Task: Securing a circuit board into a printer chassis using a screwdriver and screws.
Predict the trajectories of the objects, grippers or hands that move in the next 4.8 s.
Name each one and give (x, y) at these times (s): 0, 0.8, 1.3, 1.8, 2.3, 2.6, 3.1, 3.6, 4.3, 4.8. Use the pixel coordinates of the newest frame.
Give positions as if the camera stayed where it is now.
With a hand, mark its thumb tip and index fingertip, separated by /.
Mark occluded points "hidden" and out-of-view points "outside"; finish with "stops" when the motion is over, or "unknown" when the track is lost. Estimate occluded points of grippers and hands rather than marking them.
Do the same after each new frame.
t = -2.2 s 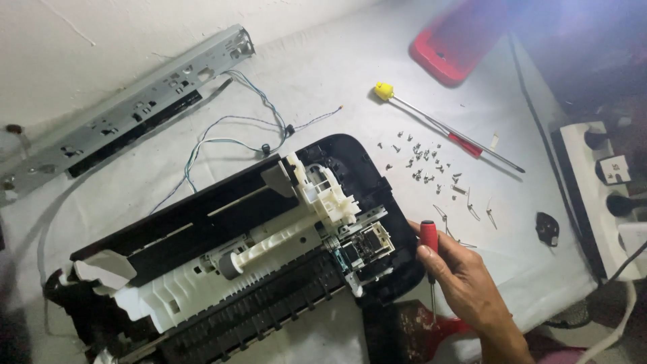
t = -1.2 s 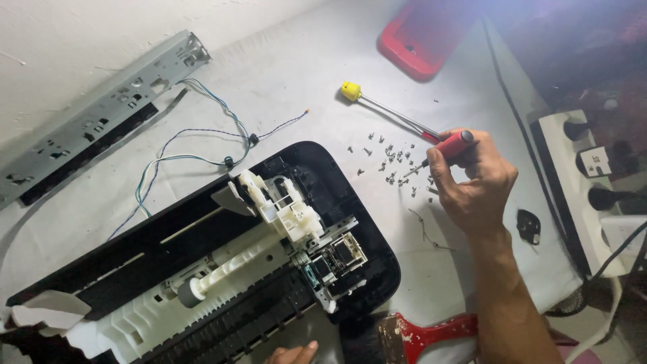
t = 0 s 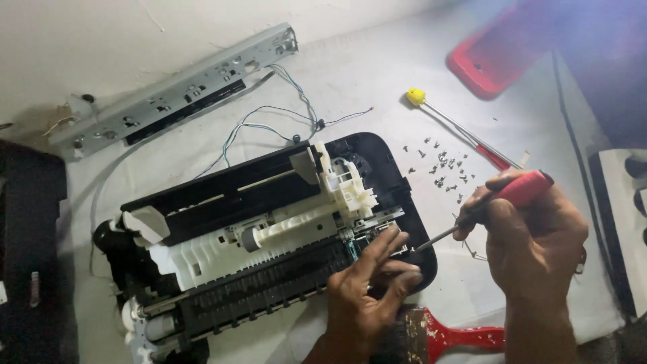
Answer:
red and black handled screwdriver: (485, 209) (442, 276) (446, 275) (423, 217) (420, 210) (419, 208) (419, 206) (419, 202) stops
small metal screw: (411, 252) (382, 264) (387, 264) (378, 218) (372, 214) stops
left hand: (417, 278)/(392, 227) (389, 271)/(393, 261) (397, 274)/(387, 244) (415, 276)/(398, 249) (429, 282)/(397, 242) (434, 286)/(403, 248) (435, 288)/(401, 242) (434, 280)/(400, 242) stops
right hand: (494, 203)/(490, 188) (429, 278)/(445, 258) (437, 287)/(463, 248) (414, 220)/(437, 201) (412, 209)/(434, 192) (411, 207)/(433, 188) (412, 201)/(430, 188) (412, 199)/(427, 183) (415, 192)/(426, 177) (407, 199)/(419, 183)

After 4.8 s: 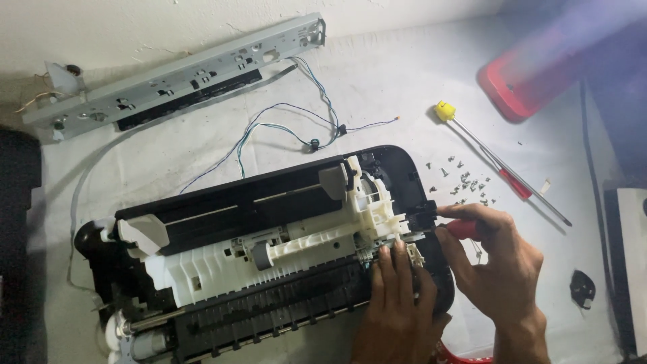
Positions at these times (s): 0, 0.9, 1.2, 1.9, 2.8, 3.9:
red and black handled screwdriver: (450, 230) (439, 240) (438, 240) (438, 243) (449, 235) (448, 231)
right hand: (438, 226)/(457, 213) (443, 244)/(435, 218) (427, 236)/(452, 226) (439, 246)/(426, 212) (457, 227)/(452, 188) (438, 230)/(460, 224)

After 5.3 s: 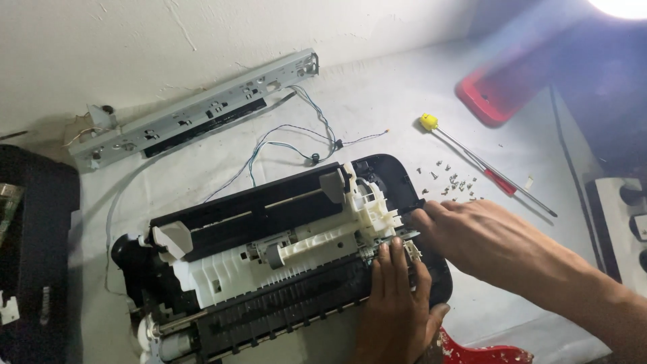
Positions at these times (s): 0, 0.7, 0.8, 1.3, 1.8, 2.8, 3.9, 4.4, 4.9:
red and black handled screwdriver: (417, 224) (419, 226) (419, 227) (480, 214) (553, 223) (528, 213) (523, 213) (550, 230) (495, 273)
small metal screw: hidden hidden hidden hidden hidden (479, 189) (479, 194) (486, 202) (414, 260)
left hand: (447, 311)/(419, 258) (446, 307)/(419, 257) (445, 308)/(418, 260) (446, 306)/(420, 256) (444, 300)/(418, 265) (445, 298)/(420, 262) (441, 301)/(419, 262) (452, 293)/(438, 270) (418, 271)/(415, 255)
right hand: (429, 230)/(435, 238) (434, 235)/(437, 239) (431, 225)/(442, 233) (468, 221)/(477, 207) (570, 218)/(569, 222) (535, 210)/(544, 213) (529, 211)/(541, 212) (577, 233)/(573, 233) (522, 266)/(514, 262)

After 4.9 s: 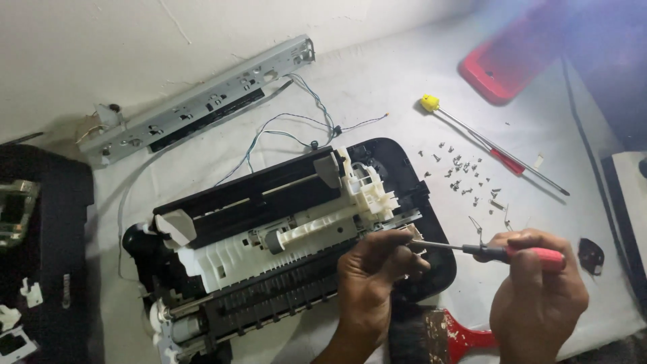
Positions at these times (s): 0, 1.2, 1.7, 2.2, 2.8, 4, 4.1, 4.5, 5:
red and black handled screwdriver: (492, 253) (474, 285) (469, 281) (462, 285) (414, 230) (401, 229) (400, 229) (396, 228) (394, 221)
small metal screw: (409, 242) (398, 260) (402, 263) (407, 263) (376, 231) (369, 235) (368, 235) hidden hidden
left hand: (413, 252)/(410, 237) (392, 261)/(395, 247) (401, 269)/(397, 245) (405, 272)/(408, 244) (363, 255)/(367, 241) (365, 256)/(366, 241) (365, 256)/(366, 243) (363, 247)/(365, 236) (377, 236)/(383, 211)
right hand: (520, 244)/(512, 240) (486, 287)/(498, 273) (470, 284)/(483, 274) (452, 294)/(464, 277) (406, 240)/(414, 222) (393, 242)/(401, 222) (393, 241)/(401, 222) (384, 237)/(394, 220) (374, 234)/(396, 216)

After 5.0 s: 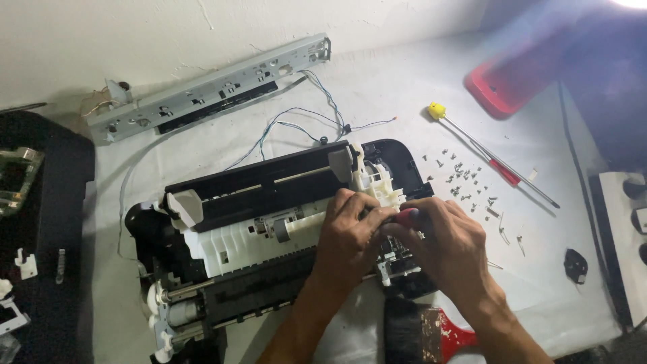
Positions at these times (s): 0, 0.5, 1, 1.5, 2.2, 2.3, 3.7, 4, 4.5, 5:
left hand: (389, 229)/(391, 208) (399, 223)/(390, 206) (411, 226)/(407, 201) (408, 225)/(404, 202) (417, 225)/(409, 210) (410, 223)/(407, 205) (409, 218)/(407, 193) (416, 230)/(409, 189) (401, 227)/(394, 194) (405, 228)/(402, 192)
right hand: (383, 229)/(405, 212) (386, 232)/(398, 210) (396, 231)/(405, 210) (404, 228)/(402, 210) (392, 217)/(425, 229) (396, 231)/(419, 214) (393, 227)/(400, 213) (396, 228)/(403, 210) (399, 225)/(392, 214) (376, 224)/(388, 213)

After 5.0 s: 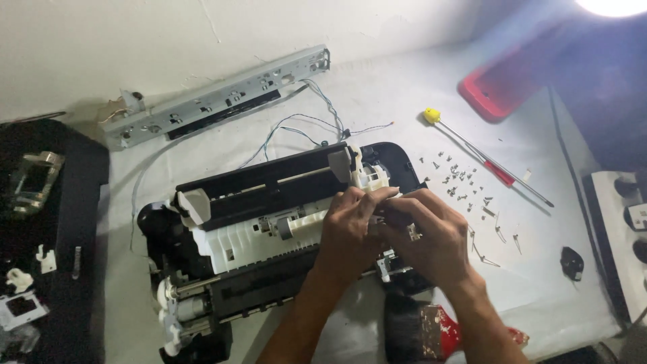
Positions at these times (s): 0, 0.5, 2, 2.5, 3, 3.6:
red and black handled screwdriver: (390, 212) (387, 214) (518, 260) (528, 223) (505, 177) (520, 180)
right hand: (374, 219)/(386, 207) (388, 204)/(399, 203) (522, 231)/(519, 244) (518, 202)/(519, 195) (508, 165)/(519, 165) (524, 168)/(532, 169)

